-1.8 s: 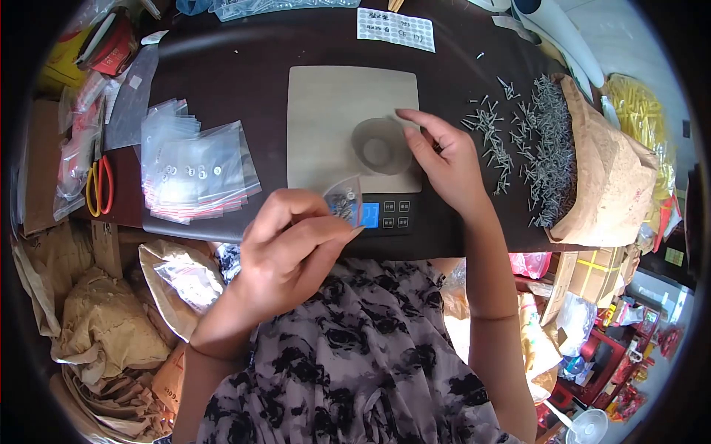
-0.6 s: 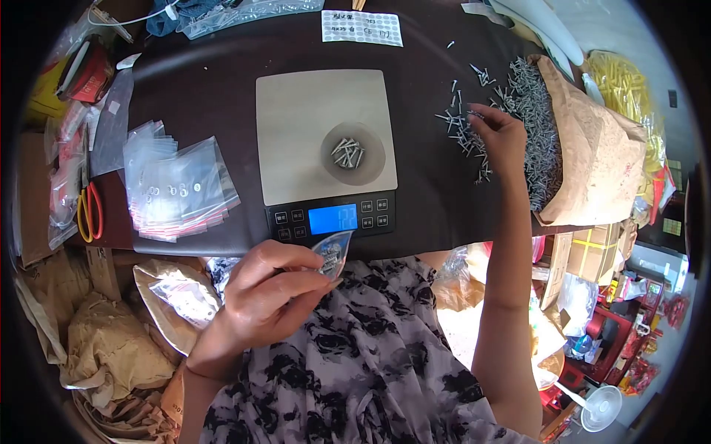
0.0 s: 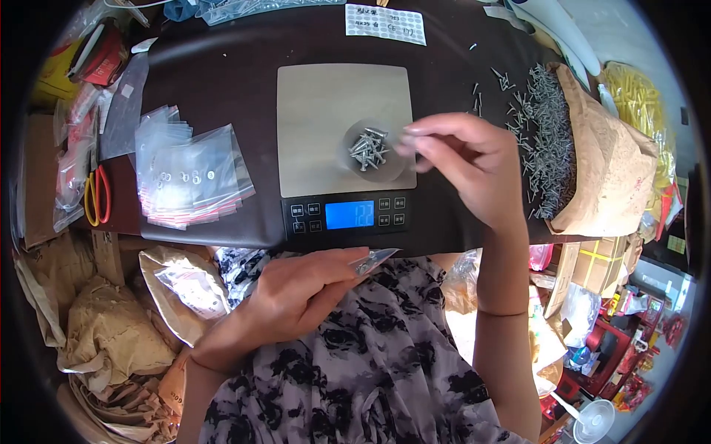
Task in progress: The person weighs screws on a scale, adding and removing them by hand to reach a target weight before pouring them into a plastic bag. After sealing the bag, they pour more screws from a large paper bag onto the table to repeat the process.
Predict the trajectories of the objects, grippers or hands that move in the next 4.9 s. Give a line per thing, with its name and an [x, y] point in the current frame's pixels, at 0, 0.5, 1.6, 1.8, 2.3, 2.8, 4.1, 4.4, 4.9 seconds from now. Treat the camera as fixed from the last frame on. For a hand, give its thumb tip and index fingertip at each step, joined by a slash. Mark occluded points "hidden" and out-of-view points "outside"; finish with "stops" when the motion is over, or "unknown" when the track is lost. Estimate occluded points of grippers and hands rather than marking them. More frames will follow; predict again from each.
small translucent plastic cup: [374, 150] [374, 150] [374, 150] [374, 150] [374, 150] [374, 150] [370, 147] [374, 196] [391, 150]
small clear zip bag: [371, 262] [375, 287] hidden hidden hidden hidden hidden hidden hidden
small clear zip bag: [217, 166] [217, 166] [219, 167] [233, 166] [237, 164] [255, 235] [309, 210] [338, 212] [333, 202]
small batch of screws: [369, 149] [369, 149] [369, 149] [369, 149] [369, 149] [369, 149] [362, 146] [372, 205] [334, 207]
left hand: [346, 282]/[352, 277] [368, 308]/[371, 292] [227, 203]/[232, 177] [229, 199]/[232, 177] [233, 197]/[236, 184] [265, 232]/[258, 226] [312, 235]/[314, 232] [345, 232]/[353, 222] [326, 227]/[332, 224]
right hand: [419, 143]/[409, 131] [398, 298]/[404, 291] [460, 205]/[461, 195] [395, 164]/[398, 151] [435, 123]/[435, 135] [484, 157]/[483, 146] [362, 183]/[370, 121] [383, 211]/[354, 185] [374, 180]/[395, 118]

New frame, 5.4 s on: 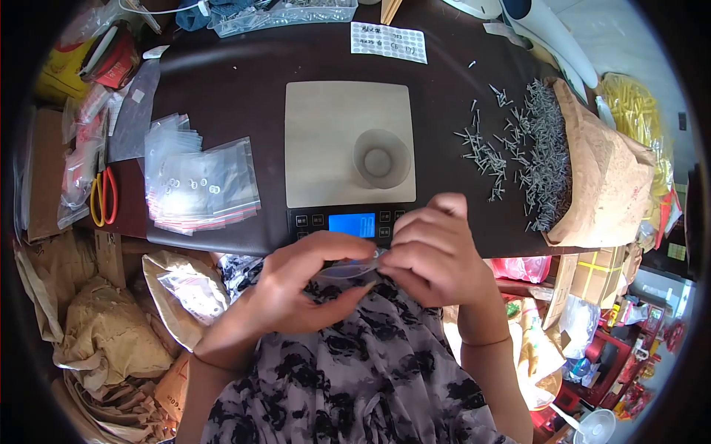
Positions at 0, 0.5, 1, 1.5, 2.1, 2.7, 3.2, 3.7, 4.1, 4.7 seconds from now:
small clear zip bag: [353, 270] [383, 293] [471, 296] hidden hidden hidden hidden hidden hidden hidden
left hand: [361, 283]/[363, 259] [366, 311]/[366, 305] [359, 283]/[352, 278] [349, 271]/[351, 266] [345, 265]/[347, 259] [244, 199]/[248, 175] [244, 200]/[251, 173] unknown
right hand: [382, 269]/[391, 262] [379, 312]/[401, 303] [487, 283]/[484, 289] [452, 241]/[455, 221] [451, 267]/[458, 255] [550, 126]/[558, 122] [553, 100]/[564, 104] [537, 93]/[550, 90] [538, 97]/[550, 94] [531, 116]/[543, 107]

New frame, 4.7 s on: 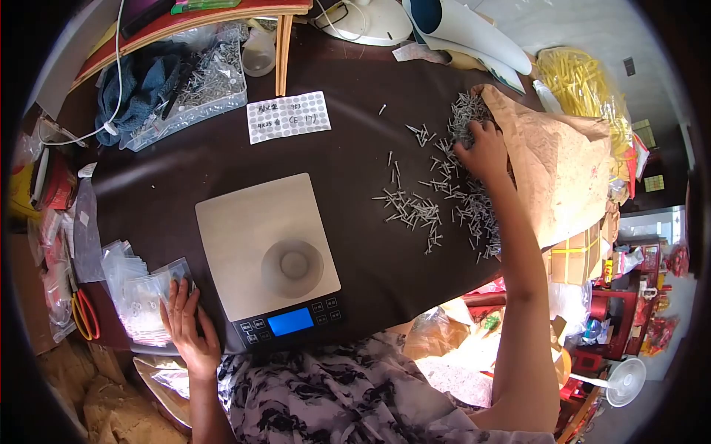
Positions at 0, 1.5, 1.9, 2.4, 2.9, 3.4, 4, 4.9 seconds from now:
large brown paper bag: [555, 166] [555, 166] [555, 166] [555, 166] [555, 166] [529, 180] [554, 174] [534, 179]
left hand: [195, 313]/[194, 292] [195, 319]/[186, 298] [194, 313]/[185, 288] [193, 311]/[186, 289] [187, 314]/[177, 292] [319, 286]/[328, 243] [444, 310]/[471, 284] [501, 202]/[512, 179]
right hand: [459, 142]/[471, 128] [436, 140]/[440, 127] [449, 93]/[458, 86] [444, 127]/[456, 122] [498, 187]/[512, 159] [571, 217]/[558, 213] [610, 186]/[600, 179] [592, 208]/[585, 203]

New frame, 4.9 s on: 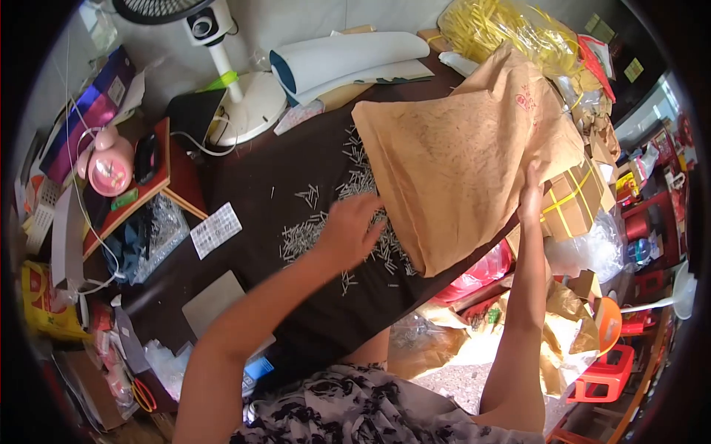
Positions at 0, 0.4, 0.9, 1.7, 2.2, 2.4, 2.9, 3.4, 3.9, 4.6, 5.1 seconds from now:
large brown paper bag: [467, 161] [481, 151] [445, 184] [435, 174] [422, 167] [400, 166] [306, 184] [259, 212] [260, 188] [261, 174] [300, 161]
left hand: [380, 227]/[380, 202] [503, 155]/[509, 84] [452, 157]/[450, 126] [428, 144]/[420, 141] [415, 130]/[413, 129] [395, 113]/[394, 115] [170, 164]/[184, 136] [77, 205]/[99, 181] [85, 161]/[111, 134] [97, 97]/[113, 73] [183, 65]/[190, 56]
right hand: [532, 161]/[527, 156] [477, 176]/[481, 164] [503, 197]/[499, 184] [472, 207]/[476, 184] [474, 200]/[480, 180] [473, 199]/[479, 180] unknown

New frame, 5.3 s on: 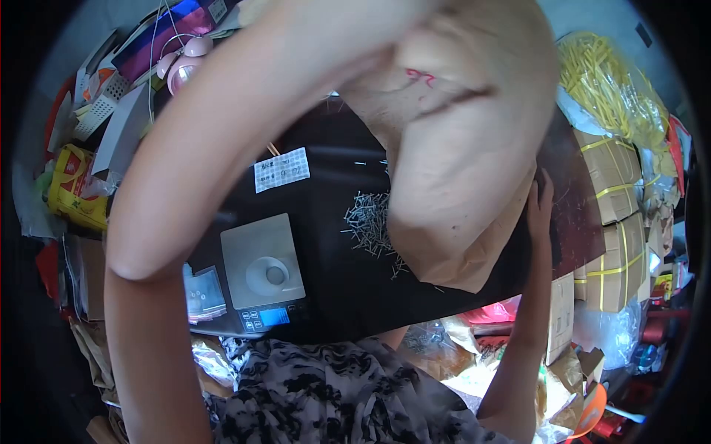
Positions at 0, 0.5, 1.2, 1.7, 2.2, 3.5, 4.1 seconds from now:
large brown paper bag: [461, 150] [542, 182] [514, 123] [532, 124] [562, 187] stops
left hand: [489, 26]/[478, 14] [654, 104]/[649, 89] [395, 89]/[389, 56] [434, 88]/[426, 117] [549, 123]/[526, 137] [494, 145]/[487, 124] [513, 148]/[500, 130]
right hand: [527, 182]/[542, 172] [456, 278]/[521, 248] [451, 263]/[519, 245] [470, 259]/[517, 241] [491, 256]/[511, 253] [498, 221]/[518, 219] [520, 203]/[534, 206]

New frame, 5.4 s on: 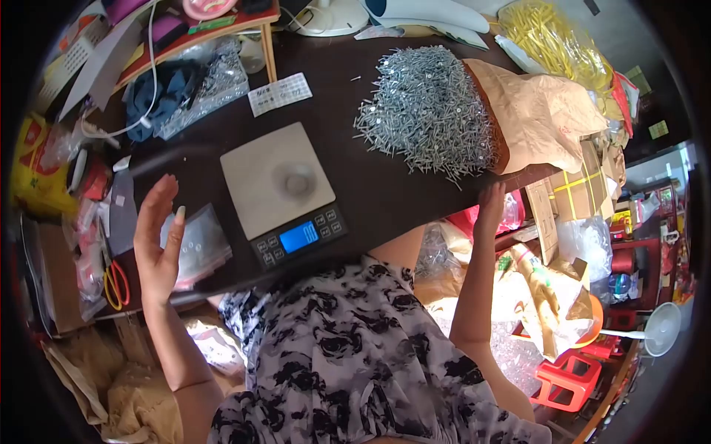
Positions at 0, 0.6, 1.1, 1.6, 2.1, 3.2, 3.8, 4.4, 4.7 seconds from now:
handful of screws: hidden hidden [363, 142] [399, 95] [378, 113] hidden hidden hidden hidden
small clear zip bag: [202, 239] [202, 240] [212, 226] [213, 229] [210, 227] [212, 237] stops
left hand: [181, 216]/[167, 181] [211, 268]/[201, 249] [218, 255]/[211, 240] [216, 249]/[214, 251] [208, 241]/[207, 237] [171, 152]/[167, 146] [177, 144]/[149, 137] [179, 136]/[156, 130] [179, 134]/[157, 131]
right hand: [496, 184]/[499, 181] [365, 146]/[371, 118] [352, 139]/[360, 136] [399, 72]/[389, 82] [379, 88]/[378, 92] [321, 94]/[317, 85] [282, 77]/[281, 66] [284, 76]/[284, 70] [283, 76]/[285, 72]

